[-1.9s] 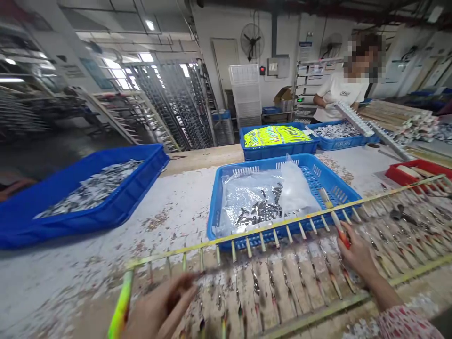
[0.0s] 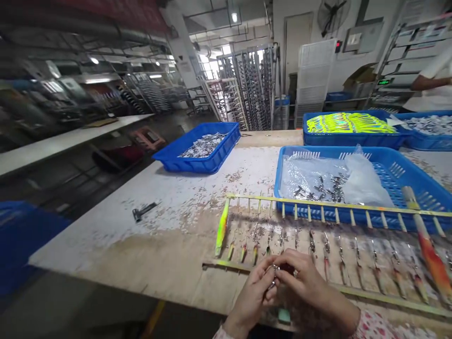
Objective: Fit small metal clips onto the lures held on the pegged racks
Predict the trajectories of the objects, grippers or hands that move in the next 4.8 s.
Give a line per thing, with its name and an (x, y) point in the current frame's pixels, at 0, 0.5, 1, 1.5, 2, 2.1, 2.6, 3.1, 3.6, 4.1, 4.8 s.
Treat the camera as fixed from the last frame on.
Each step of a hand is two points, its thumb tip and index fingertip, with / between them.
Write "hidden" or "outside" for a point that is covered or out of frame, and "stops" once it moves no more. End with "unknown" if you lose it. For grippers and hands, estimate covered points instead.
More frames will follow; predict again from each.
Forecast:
small metal clip: (275, 271) (260, 272) (254, 257) (244, 226) (246, 222) (246, 222) (247, 221) (236, 238) (240, 241) (242, 242) hidden
small metal clip: (273, 282) hidden hidden hidden hidden hidden hidden hidden hidden hidden (234, 256)
left hand: (275, 267)/(278, 260) (256, 262)/(260, 263) (252, 256)/(253, 262) (241, 235)/(242, 236) (242, 226)/(245, 223) (243, 226)/(247, 223) (245, 226)/(249, 224) (239, 226)/(243, 228) (241, 233)/(237, 242) (236, 224)/(241, 228) (233, 240)/(245, 235)
right hand: (279, 271)/(275, 269) (263, 269)/(260, 267) (254, 270)/(255, 275) (247, 215)/(242, 208) (246, 208)/(242, 209) (246, 208)/(241, 209) (245, 208)/(241, 209) (240, 252)/(236, 246) (241, 251)/(235, 250) (243, 251)/(238, 255) (236, 247)/(235, 250)

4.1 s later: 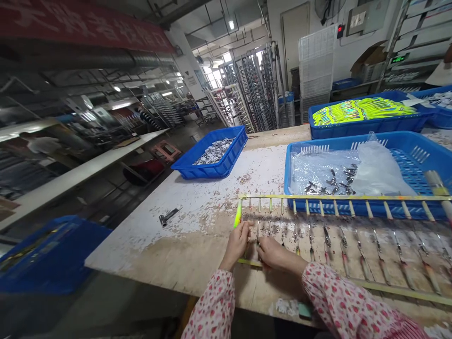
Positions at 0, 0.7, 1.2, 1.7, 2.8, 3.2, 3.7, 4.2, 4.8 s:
small metal clip: hidden (249, 253) (245, 238) (249, 219) (243, 230) (242, 235) (243, 234) (246, 229) (246, 229)
left hand: (249, 223)/(254, 226) (247, 237)/(259, 233) (245, 231)/(246, 234) (247, 222)/(250, 221) (241, 222)/(244, 223) (243, 225)/(245, 230) (243, 225)/(246, 225) (267, 224)/(271, 217) (244, 245)/(244, 245)
right hand: (258, 248)/(254, 252) (251, 244)/(251, 247) (248, 235)/(249, 237) (249, 208)/(246, 208) (245, 243)/(241, 236) (245, 243)/(242, 242) (245, 243)/(242, 242) (270, 221)/(259, 223) (288, 199)/(281, 201)

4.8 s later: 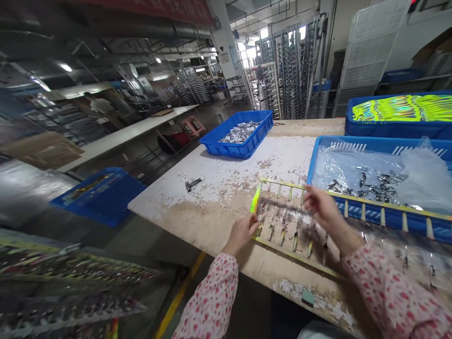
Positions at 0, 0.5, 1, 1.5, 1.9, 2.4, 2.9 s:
right hand: (311, 191)/(303, 191) (260, 264)/(252, 247) (264, 264)/(255, 244) (266, 265)/(258, 245) (266, 264)/(258, 245) (265, 263)/(256, 246) (283, 216)/(277, 212)

